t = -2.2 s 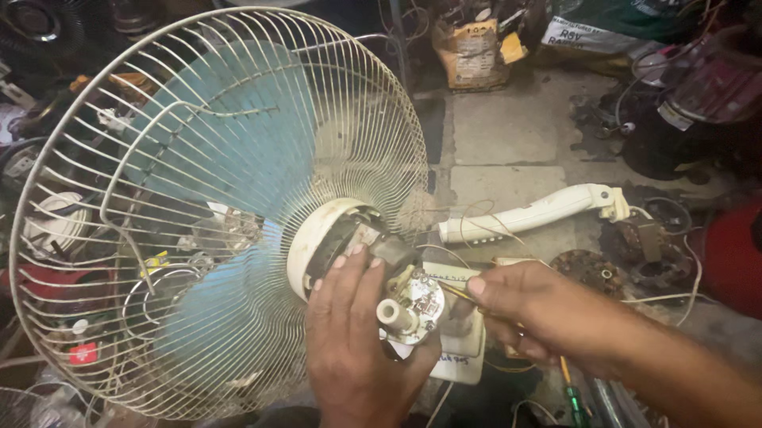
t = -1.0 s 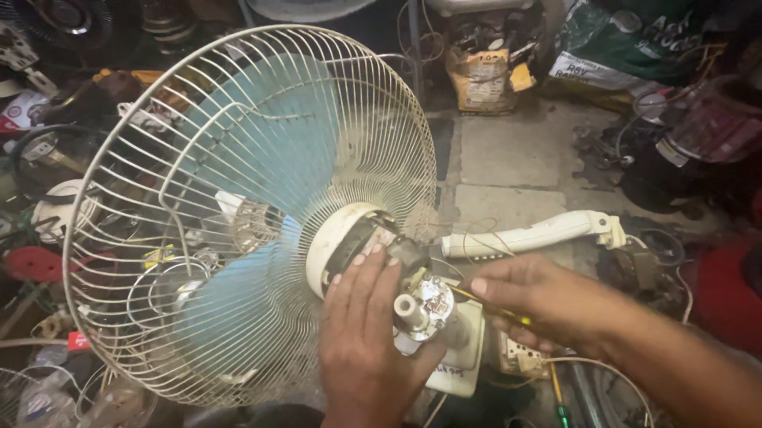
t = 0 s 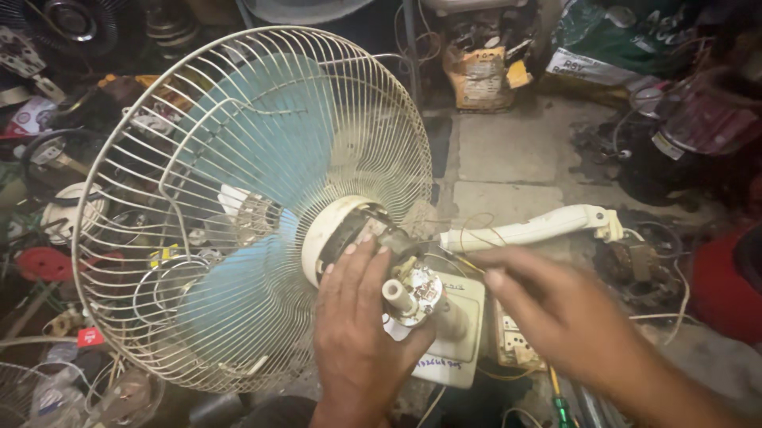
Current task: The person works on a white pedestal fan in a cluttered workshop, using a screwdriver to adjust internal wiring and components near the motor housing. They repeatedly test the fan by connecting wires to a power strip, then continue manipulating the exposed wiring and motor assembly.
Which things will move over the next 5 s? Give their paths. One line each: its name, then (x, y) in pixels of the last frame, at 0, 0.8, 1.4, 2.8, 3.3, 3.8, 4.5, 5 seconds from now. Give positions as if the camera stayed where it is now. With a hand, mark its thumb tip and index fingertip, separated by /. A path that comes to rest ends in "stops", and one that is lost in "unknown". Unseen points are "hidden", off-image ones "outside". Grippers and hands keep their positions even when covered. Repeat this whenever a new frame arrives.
thin yellow screwdriver: (474, 267) (434, 302) (426, 301) hidden hidden hidden hidden hidden
small black capacitor with wires: hidden hidden hidden (384, 336) (384, 336) (384, 336) (284, 398) (326, 364)
left hand: (425, 314)/(383, 251) (426, 315)/(384, 250) (428, 322)/(383, 254) (380, 396)/(331, 360) outside (393, 398)/(353, 352) (305, 408)/(287, 380) (343, 376)/(329, 350)
right hand: (483, 284)/(469, 264) (449, 323)/(439, 289) (448, 328)/(440, 295) (548, 321)/(543, 312) (544, 340)/(549, 344) (538, 335)/(538, 341) (560, 335)/(571, 343) (537, 336)/(551, 333)

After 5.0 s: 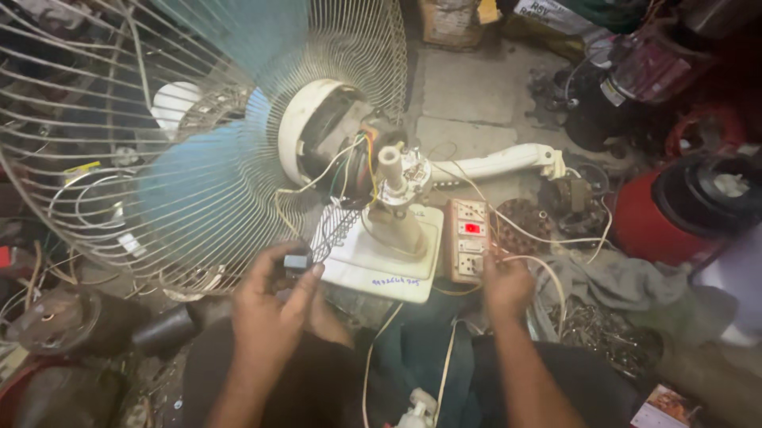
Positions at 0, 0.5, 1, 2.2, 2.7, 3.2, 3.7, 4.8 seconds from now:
small black capacitor with wires: (296, 263) (313, 258) (338, 240) stops
left hand: (316, 271)/(302, 246) (328, 273)/(315, 242) (313, 305)/(299, 272) (345, 330)/(342, 297) (352, 263)/(354, 253) (179, 312)/(202, 283) (140, 187)/(160, 180) (212, 261)/(211, 245)
right hand: (488, 255)/(500, 254) (473, 254)/(488, 254) (458, 277)/(467, 273) (436, 295)/(453, 288) (437, 294)/(454, 285) (437, 297)/(452, 282) (442, 310)/(462, 299) (444, 312)/(463, 299)

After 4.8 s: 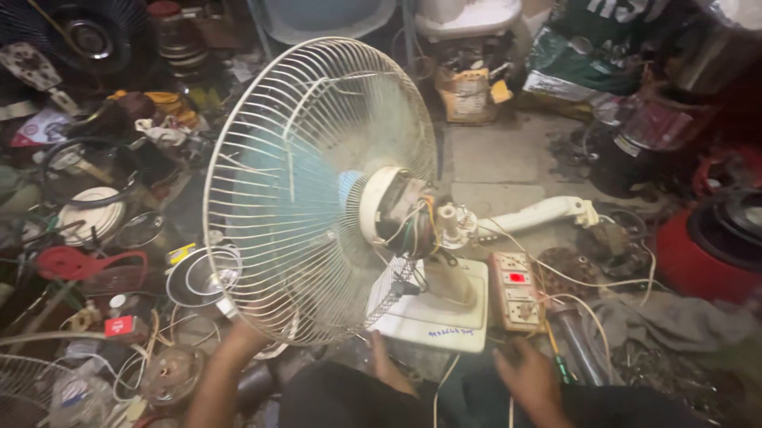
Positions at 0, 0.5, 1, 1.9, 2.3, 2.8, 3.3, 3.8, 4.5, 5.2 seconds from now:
thin yellow screwdriver: hidden hidden hidden hidden hidden hidden hidden hidden (468, 325) (523, 338)
small black capacitor with wires: (405, 288) (405, 288) (409, 308) (496, 267) (506, 248) (489, 270) (416, 281) (440, 295) (453, 274) (424, 282)
left hand: (289, 315)/(286, 303) (295, 315)/(297, 304) (295, 320)/(300, 309) (293, 352)/(295, 339) (296, 358)/(297, 346) (302, 364)/(304, 350) (303, 365)/(306, 350) (301, 365)/(308, 357) (297, 366)/(306, 360) (279, 347)/(282, 342)
right hand: (497, 353)/(513, 340) (427, 309)/(431, 287) (432, 311)/(428, 301) (507, 253)/(502, 239) (514, 231)/(512, 223) (497, 251)/(494, 244) (435, 268)/(433, 259) (447, 277)/(445, 274) (449, 274)/(448, 273) (569, 330)/(568, 324)

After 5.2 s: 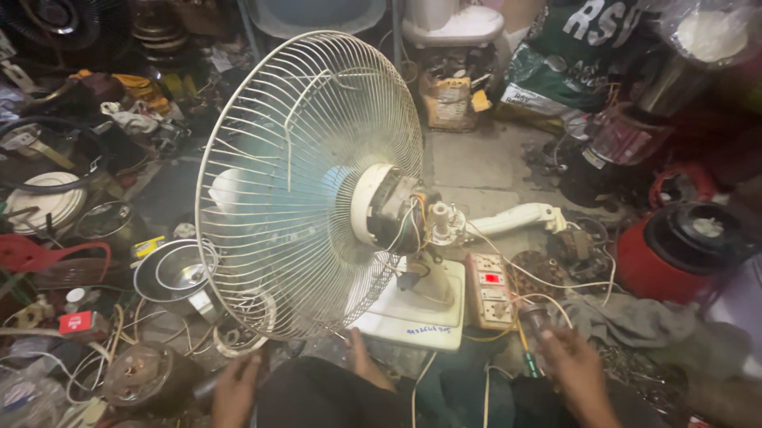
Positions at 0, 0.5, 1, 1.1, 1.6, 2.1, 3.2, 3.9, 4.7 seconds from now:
thin yellow screwdriver: (505, 343) (534, 351) (491, 370) (490, 371) (489, 372) hidden hidden (463, 306) hidden
left hand: (256, 352)/(259, 346) (228, 245)/(258, 241) (233, 208)/(274, 205) (236, 208)/(276, 206) (247, 206)/(276, 205) (243, 228)/(265, 223) (239, 312)/(257, 300) (241, 313)/(259, 300) (239, 318)/(251, 307)
right hand: (546, 336)/(545, 330) (521, 348)/(525, 339) (496, 378)/(500, 372) (495, 380)/(498, 372) (496, 380)/(498, 372) (491, 298)/(493, 280) (478, 262)/(470, 247) (469, 253)/(461, 246) (456, 253)/(464, 243)

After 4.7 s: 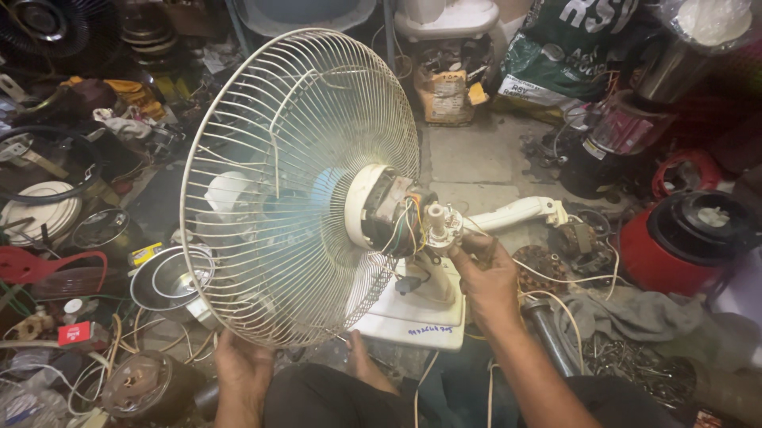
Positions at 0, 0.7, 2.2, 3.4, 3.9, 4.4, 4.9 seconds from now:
thin yellow screwdriver: hidden hidden (467, 306) (482, 246) stops
left hand: (232, 320)/(244, 309) (428, 264)/(441, 217) (375, 278)/(393, 223) (171, 320)/(189, 303) (170, 320)/(188, 302) (164, 338)/(184, 321) (169, 343)/(189, 325)
right hand: (450, 248)/(459, 237) (498, 276)/(497, 258) (466, 252)/(450, 241) (445, 257)/(448, 243) (443, 260)/(446, 239) (448, 252)/(449, 235) (451, 253)/(451, 238)

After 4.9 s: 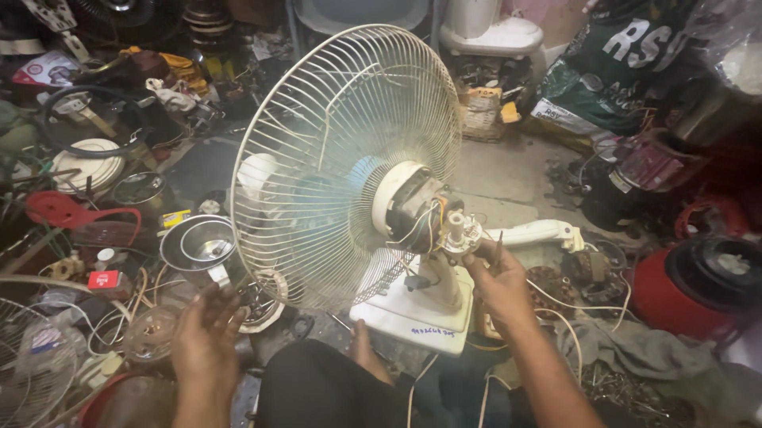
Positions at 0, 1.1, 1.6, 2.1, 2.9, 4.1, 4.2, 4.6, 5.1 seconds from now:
thin yellow screwdriver: (498, 252) hidden hidden hidden hidden (540, 385) stops
left hand: (196, 299)/(214, 286) (214, 299)/(230, 287) (386, 293)/(398, 255) (455, 271)/(472, 229) (447, 260)/(462, 212) (207, 250)/(193, 223) (214, 255)/(212, 237) (236, 264)/(235, 249) (243, 261)/(239, 249)
right hand: (467, 257)/(468, 243) (534, 344)/(533, 339) (532, 343)/(532, 338) (537, 342)/(534, 336) (542, 344)/(538, 336) stops

